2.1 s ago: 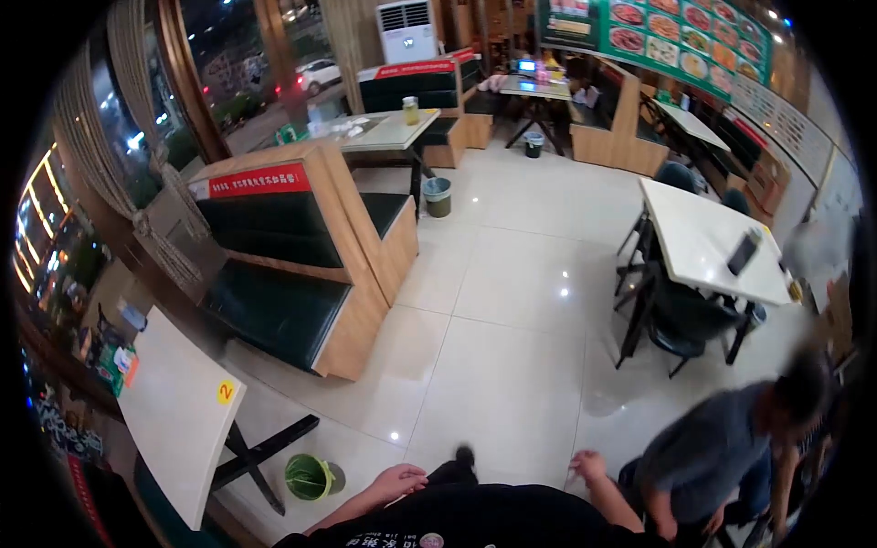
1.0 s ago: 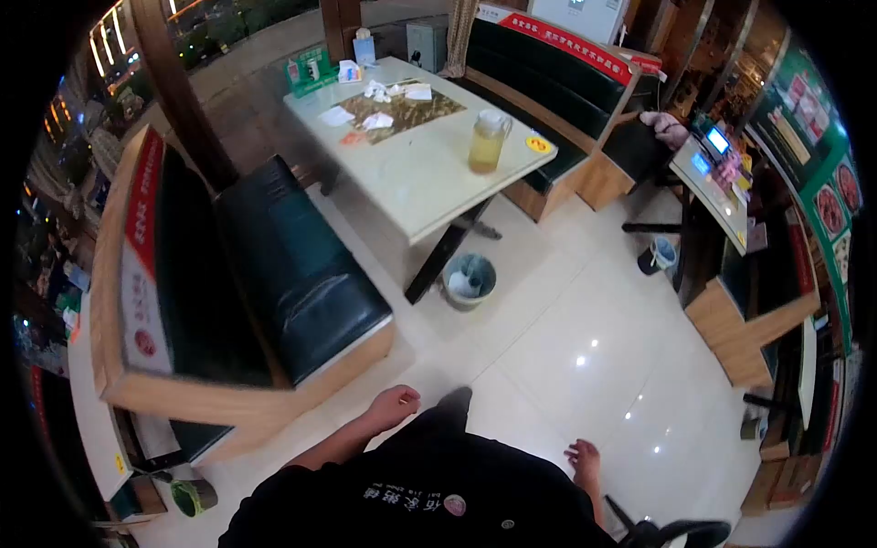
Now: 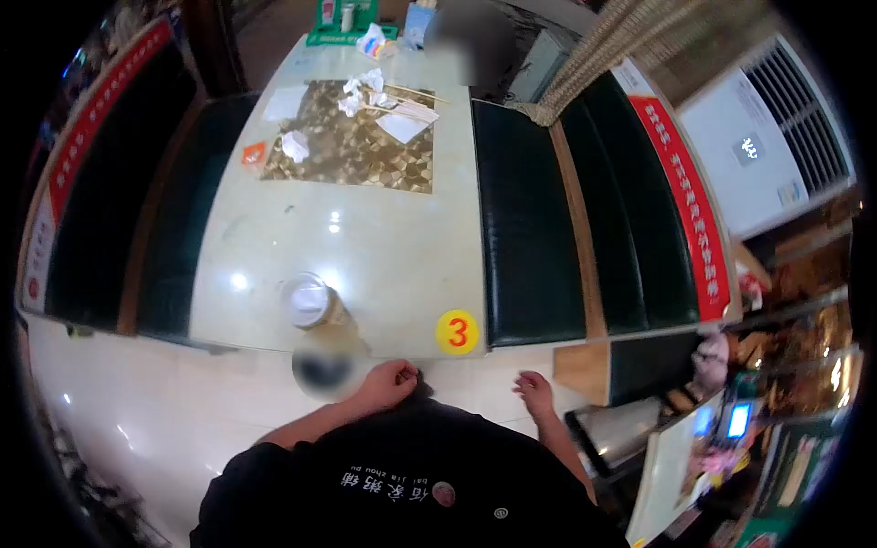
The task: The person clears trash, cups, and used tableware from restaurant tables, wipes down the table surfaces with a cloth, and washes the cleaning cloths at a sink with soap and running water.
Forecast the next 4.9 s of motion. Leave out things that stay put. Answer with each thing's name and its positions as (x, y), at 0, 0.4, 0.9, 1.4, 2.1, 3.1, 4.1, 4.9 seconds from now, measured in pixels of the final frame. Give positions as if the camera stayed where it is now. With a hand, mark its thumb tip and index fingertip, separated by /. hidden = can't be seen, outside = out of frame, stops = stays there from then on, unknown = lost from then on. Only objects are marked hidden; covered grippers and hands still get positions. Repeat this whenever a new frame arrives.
wooden chopsticks with white napkin: (406, 116) (406, 116) (406, 116) (407, 108) (403, 114) (408, 165) (367, 189) (375, 192)
clump of crumpled white tissues: (363, 92) (363, 92) (363, 92) (363, 92) (363, 92) (360, 120) (261, 140) (363, 174)
flat white napkin: (285, 103) (285, 103) (285, 103) (285, 103) (285, 103) (285, 103) (261, 139) hidden
orange plastic wrapper: (254, 155) (254, 155) (254, 155) (254, 155) (254, 155) (254, 155) (256, 158) (346, 172)
left hand: (416, 380)/(414, 374) (439, 300)/(433, 295) (420, 289)/(413, 280) (434, 159)/(426, 156) (423, 112)/(425, 117) (434, 157)/(427, 160) (390, 165)/(396, 170) (400, 161)/(408, 168)
right hand: (522, 378)/(522, 372) (499, 227)/(497, 220) (471, 173)/(468, 167) (424, 106)/(425, 86) (435, 111)/(424, 106) (361, 111)/(353, 106) (256, 128)/(247, 132) (367, 164)/(360, 165)

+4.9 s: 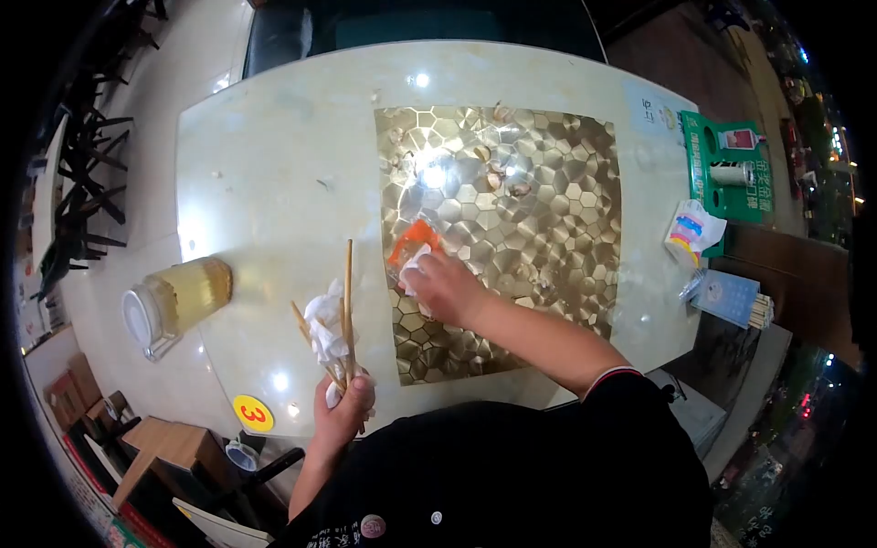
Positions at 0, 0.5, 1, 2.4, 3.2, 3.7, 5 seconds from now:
wooden chopsticks with white napkin: (332, 329) (319, 334) (294, 312) (333, 338) (344, 343) (314, 371) (207, 309)
clump of crumpled white tissues: (415, 271) (520, 142) (387, 97) (415, 222) (494, 269) (412, 310) (213, 283)
orange plastic wrapper: (412, 242) (481, 113) (342, 154) hidden (487, 284) hidden hidden
left hand: (361, 377)/(366, 381) (349, 377)/(355, 382) (323, 355)/(331, 361) (366, 379)/(374, 376) (375, 386)/(381, 383) (349, 409)/(357, 405) (215, 322)/(219, 321)
right hand: (412, 285)/(409, 273) (515, 107)/(508, 96) (333, 145)/(337, 97) (406, 240)/(398, 229) (496, 282)/(494, 268) (406, 335)/(391, 329) (201, 265)/(202, 269)

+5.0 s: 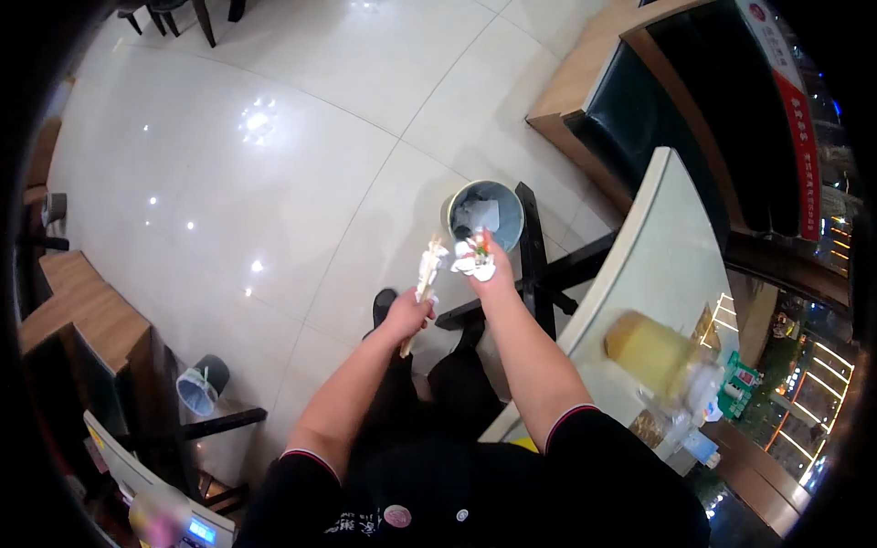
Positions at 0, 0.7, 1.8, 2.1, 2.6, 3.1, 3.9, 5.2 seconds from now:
wooden chopsticks with white napkin: (428, 274) (474, 215) hidden hidden hidden hidden hidden hidden
clump of crumpled white tissues: (474, 258) (478, 221) hidden hidden hidden hidden hidden hidden
clear plastic cup: hidden hidden (680, 439) (680, 439) (691, 430) (696, 413) (702, 428) (643, 487)
clear plastic cup: hidden hidden hidden hidden (719, 378) (719, 378) (700, 424) (637, 483)
clear plastic cup: (688, 437) (688, 437) (688, 437) (688, 437) (688, 437) (688, 437) (688, 437) (629, 476)
left hand: (433, 300)/(430, 298) (473, 247)/(467, 237) (570, 466)/(568, 446) (654, 461)/(658, 450) (684, 440)/(708, 419) (697, 431)/(718, 407) (700, 447)/(714, 420) (634, 506)/(658, 459)
right hand: (487, 231)/(481, 234) (502, 224)/(495, 241) (632, 459)/(631, 447) (681, 454)/(692, 458) (698, 449)/(710, 449) (725, 398)/(736, 405) (699, 441)/(722, 431) (641, 503)/(676, 467)

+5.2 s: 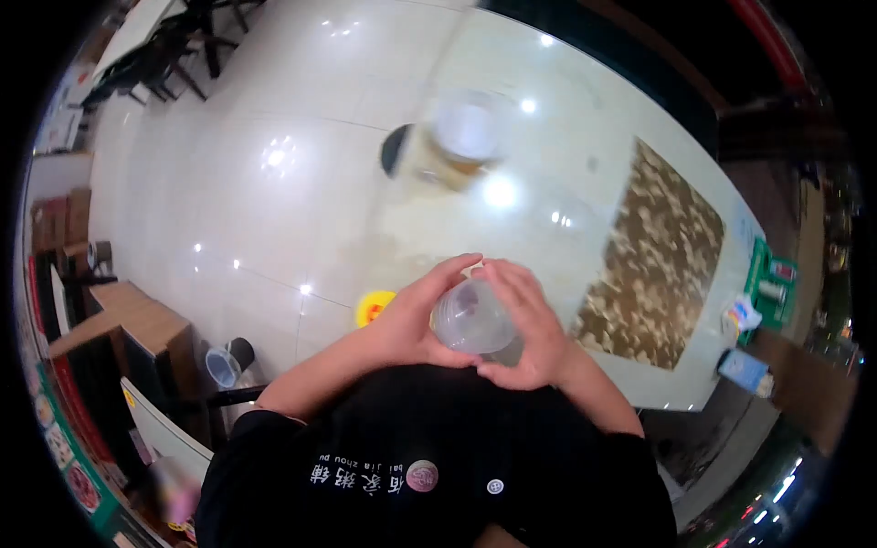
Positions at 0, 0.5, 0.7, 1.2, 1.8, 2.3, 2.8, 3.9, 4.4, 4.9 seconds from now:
clear plastic cup: (473, 318) (341, 154) (382, 131) hidden hidden hidden hidden hidden hidden hidden
clear plastic cup: (473, 318) (342, 154) (382, 131) hidden hidden hidden hidden hidden hidden hidden
clear plastic cup: (473, 315) (343, 155) (382, 131) hidden hidden hidden hidden hidden hidden hidden
colorful tissue pack: (740, 318) (740, 318) (740, 318) (740, 318) (738, 285) (750, 291) hidden (751, 290) stops
white tissue sheet: hidden hidden hidden hidden hidden hidden (769, 280) (697, 165) (664, 219) (575, 158)
left hand: (476, 359)/(479, 264) (350, 169)/(332, 149) (368, 175)/(359, 168) (312, 257)/(322, 242) (579, 326)/(574, 313) (641, 318)/(636, 311) (641, 317)/(640, 312) (573, 307)/(570, 299) (553, 308)/(552, 298) (399, 202)/(372, 167)
right hand: (488, 355)/(501, 264) (351, 264)/(351, 232) (356, 257)/(358, 228) (496, 289)/(510, 267) (724, 284)/(746, 300) (753, 291)/(754, 298) (755, 285)/(760, 283) (689, 178)/(689, 164) (653, 230)/(655, 215) (579, 156)/(578, 144)

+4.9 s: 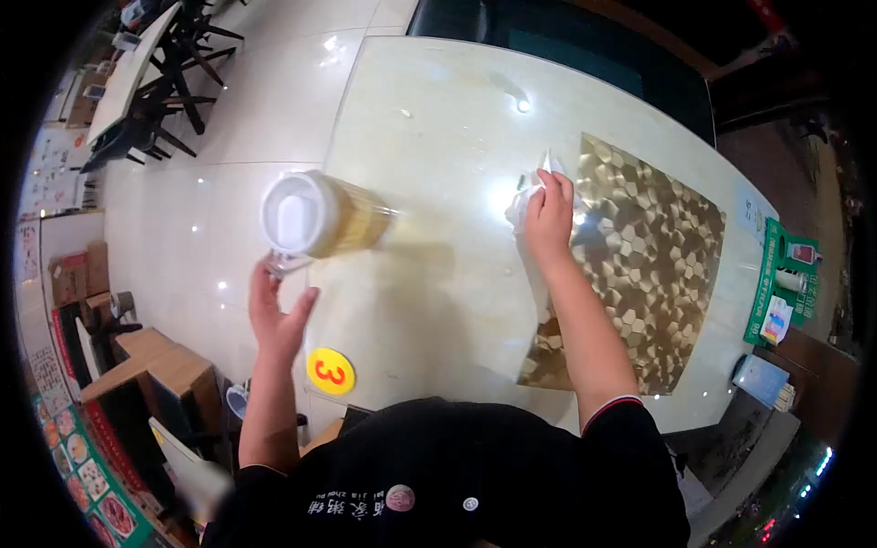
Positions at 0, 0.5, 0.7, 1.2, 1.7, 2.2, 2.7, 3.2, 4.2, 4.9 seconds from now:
clear tea pitcher with white lid: (322, 216) (300, 239) (257, 262) (220, 292) (193, 287) (165, 273) (171, 199) (157, 75) outside hidden
white tissue sheet: (536, 195) (397, 95) (381, 155) (511, 305) (349, 219) (322, 181) (303, 181) hidden hidden hidden
left hand: (308, 288)/(275, 256) (274, 283)/(269, 263) (225, 301)/(221, 280) (183, 321)/(185, 311) (181, 312)/(182, 308) (156, 295)/(157, 291) (142, 211)/(148, 205) (137, 82)/(142, 82) unknown
right hand: (542, 191)/(541, 174) (383, 121)/(387, 102) (376, 191)/(373, 179) (509, 295)/(516, 281) (349, 213)/(341, 198) (321, 194)/(331, 183) (289, 309)/(293, 289) (238, 40)/(243, 29) outside outside

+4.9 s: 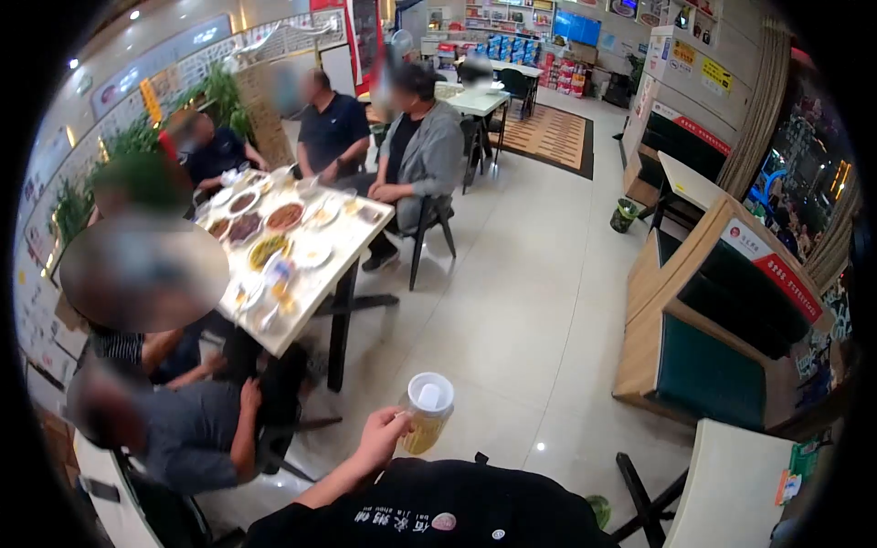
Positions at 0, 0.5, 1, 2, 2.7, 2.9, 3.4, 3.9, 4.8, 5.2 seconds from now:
clear tea pitcher with white lid: (426, 411) (510, 209) (520, 130) (500, 87) (483, 75) (494, 70) (519, 68) (546, 66) (552, 58) (537, 57)
white serving bowl with ladle: hidden (491, 86) (491, 86) (491, 86) (495, 85) (509, 80) (540, 66) (573, 67) (572, 60) (553, 50)
left hand: (408, 414)/(414, 423) (499, 207)/(500, 217) (512, 129)/(514, 133) (497, 84)/(500, 86) (484, 69)/(482, 73) (494, 64)/(494, 66) (516, 63)/(518, 65) (540, 61)/(541, 63) (548, 56)/(549, 58) (534, 54)/(535, 55)
right hand: (557, 496)/(555, 500) (583, 317)/(582, 321) (595, 235)/(597, 239) (511, 94)/(509, 96) (507, 90)/(503, 92) (519, 85)/(516, 87) (551, 73)/(550, 75) (580, 73)/(582, 75) (579, 65)/(580, 66) (560, 55)/(560, 56)

